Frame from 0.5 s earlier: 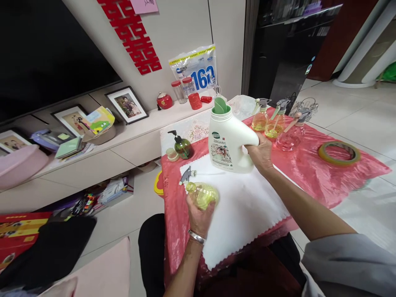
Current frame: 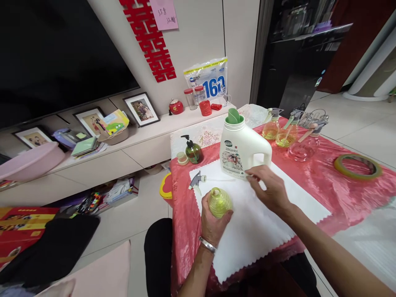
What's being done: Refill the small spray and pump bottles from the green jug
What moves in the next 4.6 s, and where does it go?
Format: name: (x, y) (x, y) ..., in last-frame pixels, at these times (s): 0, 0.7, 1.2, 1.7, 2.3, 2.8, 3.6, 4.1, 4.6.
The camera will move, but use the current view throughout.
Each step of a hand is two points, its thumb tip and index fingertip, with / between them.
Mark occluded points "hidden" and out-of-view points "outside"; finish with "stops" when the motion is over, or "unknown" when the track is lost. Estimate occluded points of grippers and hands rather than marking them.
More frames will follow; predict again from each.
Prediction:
grey trigger spray head: (197, 180) (195, 181) (193, 157) (264, 124) (228, 162) (219, 190) stops
right hand: (255, 174)/(253, 168) (199, 183)/(201, 177) (201, 163)/(207, 158) (246, 143)/(245, 142) (221, 173)/(219, 161) (217, 194)/(215, 190) (217, 196)/(212, 190) (216, 197)/(212, 193) (215, 199)/(210, 188)

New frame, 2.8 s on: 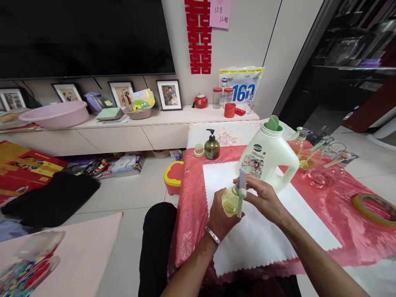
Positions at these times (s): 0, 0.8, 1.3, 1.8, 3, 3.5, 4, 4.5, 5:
grey trigger spray head: (241, 188) (243, 189) (241, 188) (241, 189) (234, 187) (234, 184) (237, 181) (239, 182) (240, 182)
right hand: (239, 191)/(236, 187) (237, 193)/(232, 187) (236, 194)/(232, 189) (235, 195)/(230, 184) (238, 195)/(231, 186) (236, 199)/(229, 181) (234, 199)/(234, 185) (239, 194)/(235, 187) (241, 192)/(233, 190)

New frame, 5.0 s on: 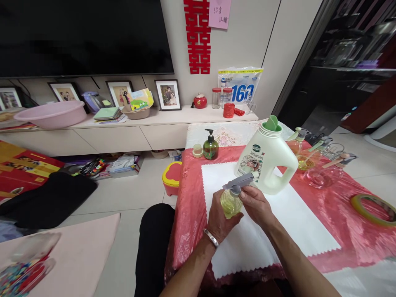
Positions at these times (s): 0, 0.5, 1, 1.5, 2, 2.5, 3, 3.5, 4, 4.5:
grey trigger spray head: (239, 183) (243, 189) (236, 190) (232, 186) (233, 183) (236, 184) (236, 183) (238, 182) (255, 181) (242, 177)
left hand: (243, 213)/(226, 191) (243, 213)/(226, 190) (243, 213)/(227, 191) (242, 212)/(227, 191) (243, 212)/(225, 190) (242, 212)/(226, 190) (242, 212)/(226, 191) (242, 214)/(224, 189) (246, 222)/(227, 188) (241, 212)/(223, 191)
right hand: (239, 193)/(232, 191) (234, 200)/(231, 186) (237, 198)/(233, 187) (237, 197)/(231, 188) (240, 193)/(228, 184) (237, 197)/(229, 184) (233, 196)/(229, 188) (225, 209)/(227, 186) (239, 210)/(236, 186) (228, 207)/(234, 187)

